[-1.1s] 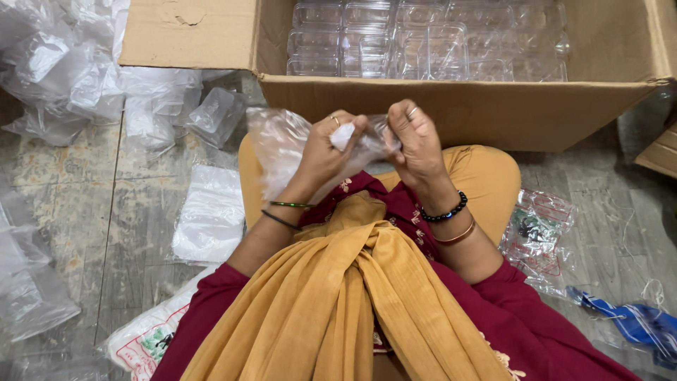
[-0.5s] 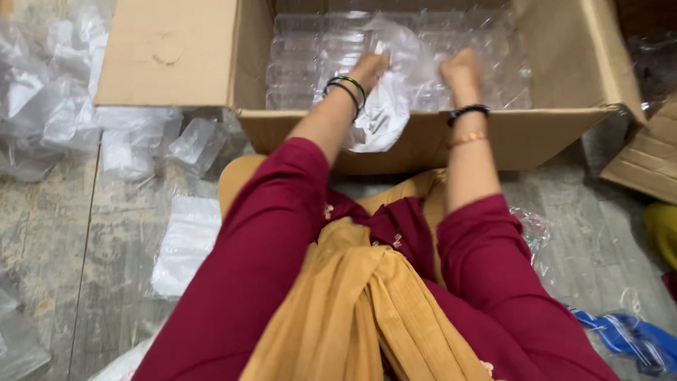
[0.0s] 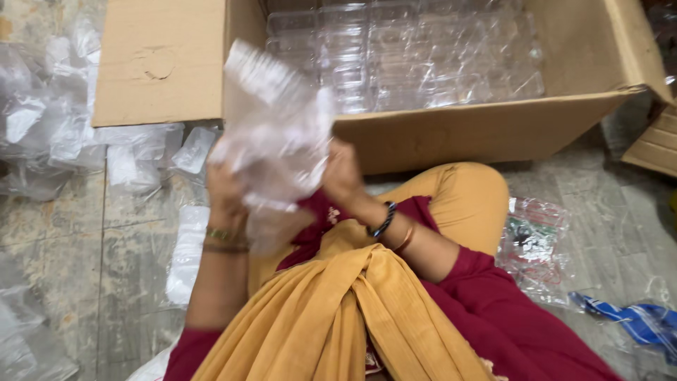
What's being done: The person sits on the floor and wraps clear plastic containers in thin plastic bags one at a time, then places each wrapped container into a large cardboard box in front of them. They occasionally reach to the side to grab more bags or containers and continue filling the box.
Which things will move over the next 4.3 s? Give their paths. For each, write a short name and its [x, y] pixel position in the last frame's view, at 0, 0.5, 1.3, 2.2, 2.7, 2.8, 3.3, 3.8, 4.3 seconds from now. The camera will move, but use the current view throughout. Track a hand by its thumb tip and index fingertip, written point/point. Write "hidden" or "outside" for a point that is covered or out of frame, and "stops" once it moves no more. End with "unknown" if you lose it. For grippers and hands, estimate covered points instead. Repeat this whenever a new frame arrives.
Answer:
bunch of thin plastic bags: [270, 206] [246, 299] [218, 214] [285, 207] [305, 202] [306, 201] [304, 203] [287, 212] [332, 96]
thin clear plastic bag: [280, 127] [282, 249] [180, 150] stops
thin clear plastic bag: hidden hidden hidden [302, 182] [317, 179] [321, 183] [327, 183] [325, 179] [337, 61]
clear plastic container: [291, 148] [280, 254] [178, 147] stops
clear plastic container: hidden hidden hidden hidden hidden hidden hidden [325, 83] [345, 76]
left hand: [254, 151]/[255, 132] [247, 235]/[258, 231] [175, 160]/[197, 156] [285, 160]/[278, 143] [301, 159]/[295, 139] [309, 162]/[302, 144] [314, 155]/[312, 167] [301, 144]/[310, 149] [333, 59]/[334, 70]
right hand: [313, 150]/[307, 150] [250, 200]/[264, 198] [257, 165]/[258, 158] [311, 151]/[318, 129] [326, 155]/[323, 149] [331, 149]/[329, 142] [338, 145]/[337, 152] [363, 123]/[362, 122] [356, 59]/[364, 66]

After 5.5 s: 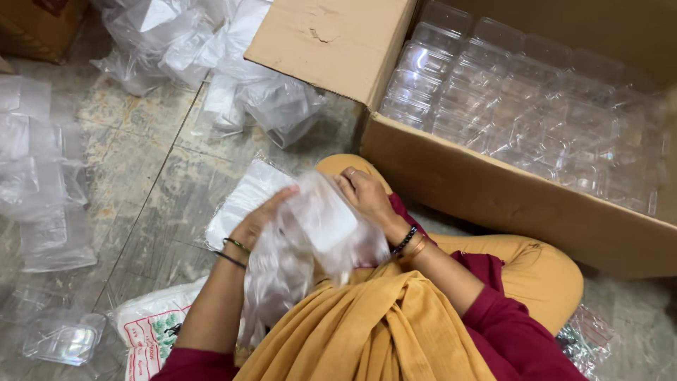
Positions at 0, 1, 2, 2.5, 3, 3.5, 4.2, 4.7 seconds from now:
large cardboard box: [518, 127] [518, 127] [514, 161] [510, 165] [484, 152] [501, 125] [530, 123] [513, 117]
bunch of thin plastic bags: [275, 270] [305, 175] [312, 171] [313, 166] [322, 141] [351, 111] [338, 131] [302, 186]
thin clear plastic bag: [333, 222] [293, 116] [293, 116] hidden hidden hidden hidden hidden
clear plastic container: [328, 217] [293, 116] [293, 116] hidden hidden hidden hidden hidden
left hand: [288, 197]/[304, 189] [322, 124]/[317, 129] [384, 185]/[390, 178] [370, 200]/[378, 183] [373, 188]/[370, 188] [383, 168]/[381, 161] [376, 82]/[349, 71] [347, 118]/[330, 115]
right hand: [341, 183]/[347, 184] [491, 196]/[518, 172] [496, 242]/[501, 227] [485, 246]/[483, 230] [464, 221]/[467, 206] [457, 205]/[461, 196] [459, 214]/[462, 197] [460, 219]/[460, 207]

